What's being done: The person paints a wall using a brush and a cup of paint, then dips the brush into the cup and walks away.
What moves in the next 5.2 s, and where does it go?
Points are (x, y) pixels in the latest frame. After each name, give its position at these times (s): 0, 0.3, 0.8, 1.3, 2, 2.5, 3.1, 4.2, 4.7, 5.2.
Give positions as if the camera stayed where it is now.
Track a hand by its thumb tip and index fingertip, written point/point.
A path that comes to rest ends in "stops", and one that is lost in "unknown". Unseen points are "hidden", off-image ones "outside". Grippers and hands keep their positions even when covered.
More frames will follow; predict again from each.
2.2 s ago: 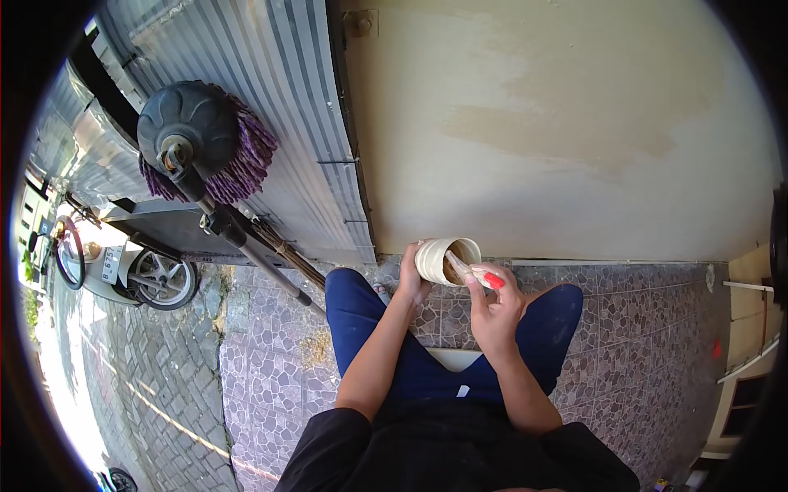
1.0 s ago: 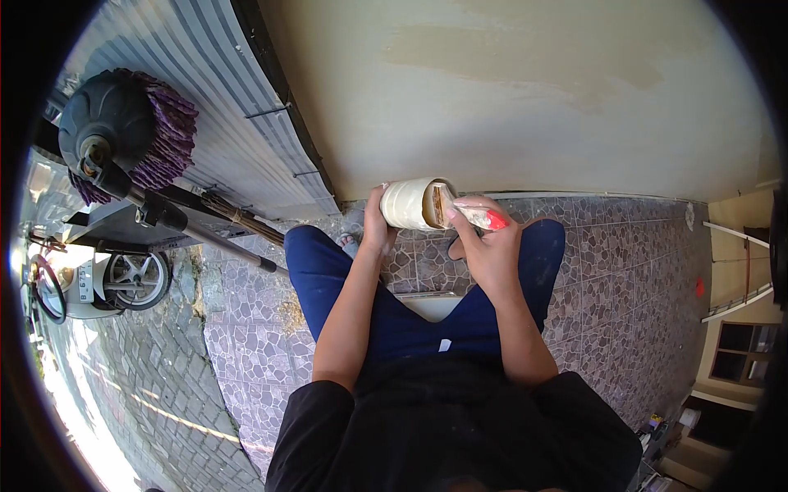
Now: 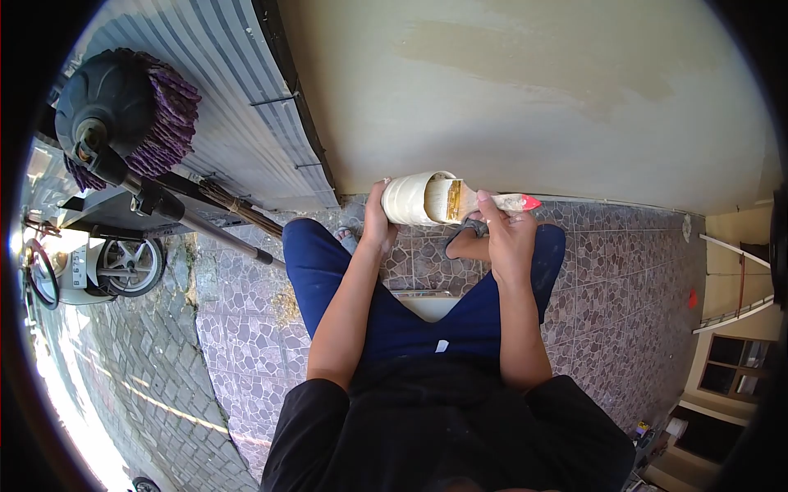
cream plastic paint cup: (417, 199) (420, 203) (422, 203) (421, 200) (418, 200) (422, 200) (417, 201) (399, 178) stops
paintbrush with red-tipped handle: (478, 202) (478, 203) (483, 207) (488, 204) (487, 204) (478, 197) (486, 198) (461, 59) outside outside
left hand: (385, 180)/(405, 181) (389, 180)/(408, 182) (390, 181)/(410, 183) (392, 181)/(414, 185) (394, 182)/(417, 187) (395, 181)/(418, 189) (394, 181)/(418, 187) (363, 170)/(388, 169) stops
right hand: (483, 194)/(482, 190) (483, 192)/(480, 194) (470, 204)/(483, 192) (480, 198)/(487, 184) (488, 202)/(494, 189) (495, 197)/(491, 193) (491, 199)/(497, 183) (466, 61)/(477, 47) outside outside

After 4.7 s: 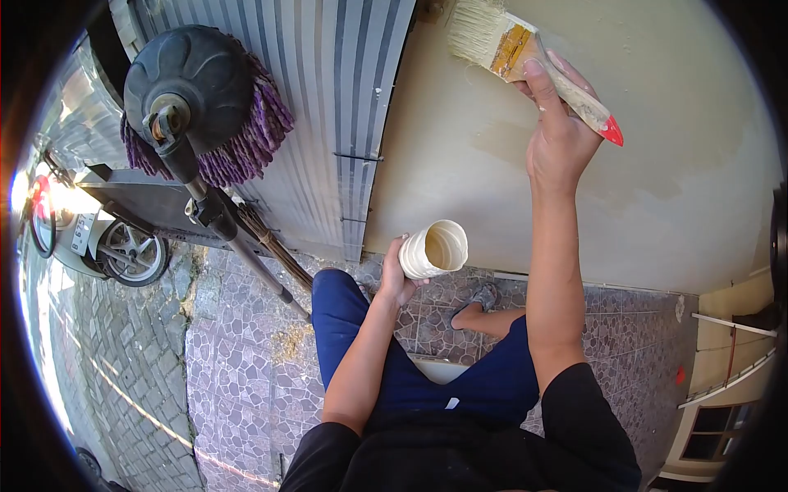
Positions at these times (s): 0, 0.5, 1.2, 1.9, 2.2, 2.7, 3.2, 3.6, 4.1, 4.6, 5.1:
paintbrush with red-tipped handle: (533, 68) (546, 80) (557, 89) (585, 119) (542, 77) (587, 110) (620, 136) (561, 84) (606, 140) (589, 132) (561, 133)
right hand: (533, 65)/(544, 53) (547, 77)/(557, 66) (557, 87)/(567, 78) (583, 116)/(593, 110) (539, 79)/(553, 69) (592, 110)/(602, 104) (621, 128)/(629, 125) (550, 77)/(563, 70) (612, 139)/(620, 137) (586, 128)/(596, 123) (556, 131)/(567, 124)

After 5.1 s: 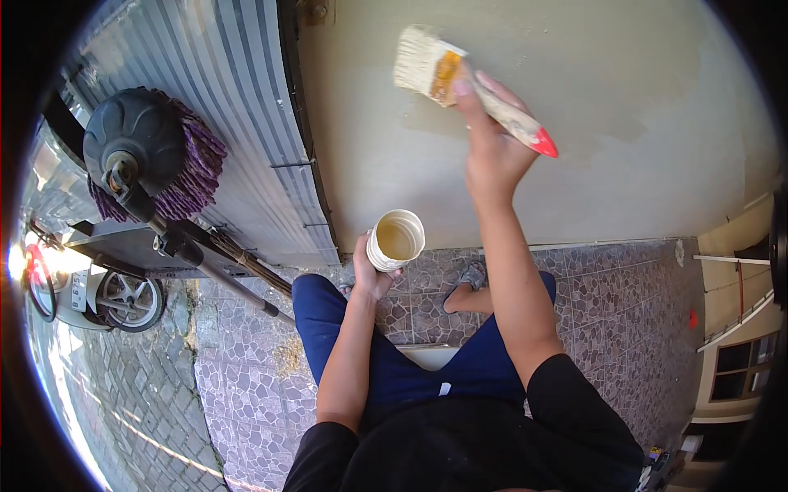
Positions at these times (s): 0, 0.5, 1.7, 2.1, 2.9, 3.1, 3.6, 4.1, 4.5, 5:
paintbrush with red-tipped handle: (472, 90) (436, 75) (386, 96) (374, 82) (424, 84) (387, 86) (436, 81) (555, 136) (399, 82) (520, 77)
right hand: (463, 89)/(479, 79) (421, 72)/(440, 59) (382, 113)/(382, 99) (369, 98)/(380, 79) (416, 92)/(429, 82) (387, 97)/(398, 80) (431, 90)/(443, 79) (553, 138)/(563, 135) (395, 93)/(406, 79) (520, 86)/(534, 79)

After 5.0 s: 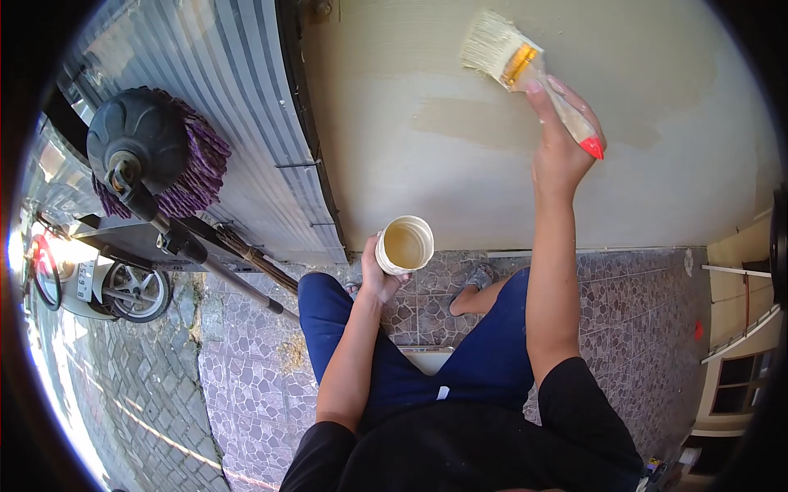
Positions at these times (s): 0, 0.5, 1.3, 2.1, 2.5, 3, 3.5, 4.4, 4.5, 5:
cream plastic paint cup: (405, 245) (405, 245) (398, 246) (396, 247) (397, 248) (399, 249) (396, 245) (361, 244) (363, 245) (375, 244)
paintbrush with red-tipped handle: (533, 80) (503, 82) (626, 131) (386, 107) (372, 114) (537, 141) (496, 152) (522, 122) (544, 124) (579, 156)
left hand: (378, 234)/(402, 233) (379, 233)/(405, 234) (372, 234)/(400, 234) (369, 233)/(395, 233) (371, 233)/(395, 233) (371, 235)/(399, 235) (368, 234)/(396, 232) (341, 236)/(372, 228) (347, 236)/(376, 229) (356, 235)/(385, 229)
right hand: (533, 89)/(547, 83) (503, 91)/(519, 83) (624, 133)/(634, 132) (385, 117)/(395, 101) (365, 124)/(372, 111) (535, 147)/(546, 143) (508, 161)/(516, 154) (485, 77)/(484, 87) (521, 88)/(517, 99) (603, 155)/(595, 152)

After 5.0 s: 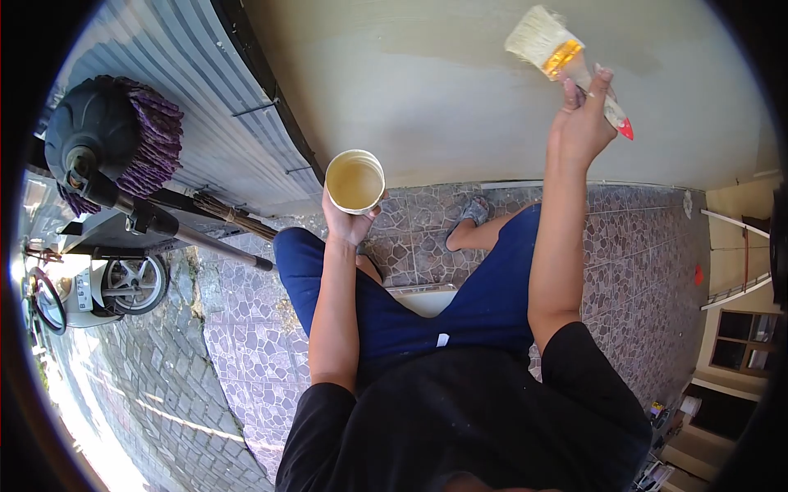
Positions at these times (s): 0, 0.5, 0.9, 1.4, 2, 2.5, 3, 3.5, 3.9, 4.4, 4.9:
cream plastic paint cup: (355, 182) (360, 183) (364, 185) (363, 183) (358, 184) (370, 182) stops
paintbrush with red-tipped handle: (574, 71) (430, 27) (597, 84) (504, 47) outside outside (538, 15) (325, 34) (359, 32) (316, 25) outside
right hand: (601, 69)/(591, 68) (423, 31)/(428, 17) (603, 80)/(599, 79) (494, 45)/(502, 43) outside outside (553, 13)/(545, 11) (332, 24)/(332, 24) (363, 35)/(364, 28) (324, 21)/(323, 16) outside

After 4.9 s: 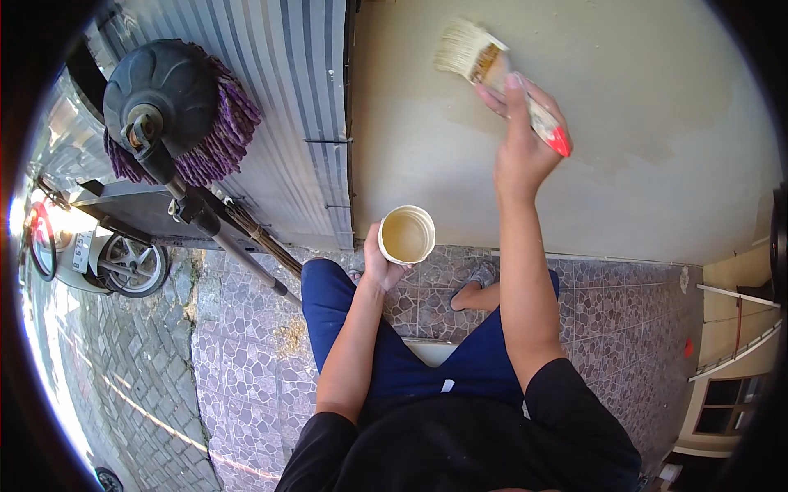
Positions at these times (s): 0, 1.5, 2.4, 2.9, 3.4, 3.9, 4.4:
paintbrush with red-tipped handle: (502, 80) (446, 102) (393, 124) (516, 156) (458, 176) (398, 130) (490, 158)
right hand: (513, 83)/(511, 78) (449, 107)/(448, 100) (395, 128)/(392, 119) (514, 169)/(519, 160) (468, 190)/(470, 177) (406, 145)/(407, 142) (494, 177)/(497, 175)

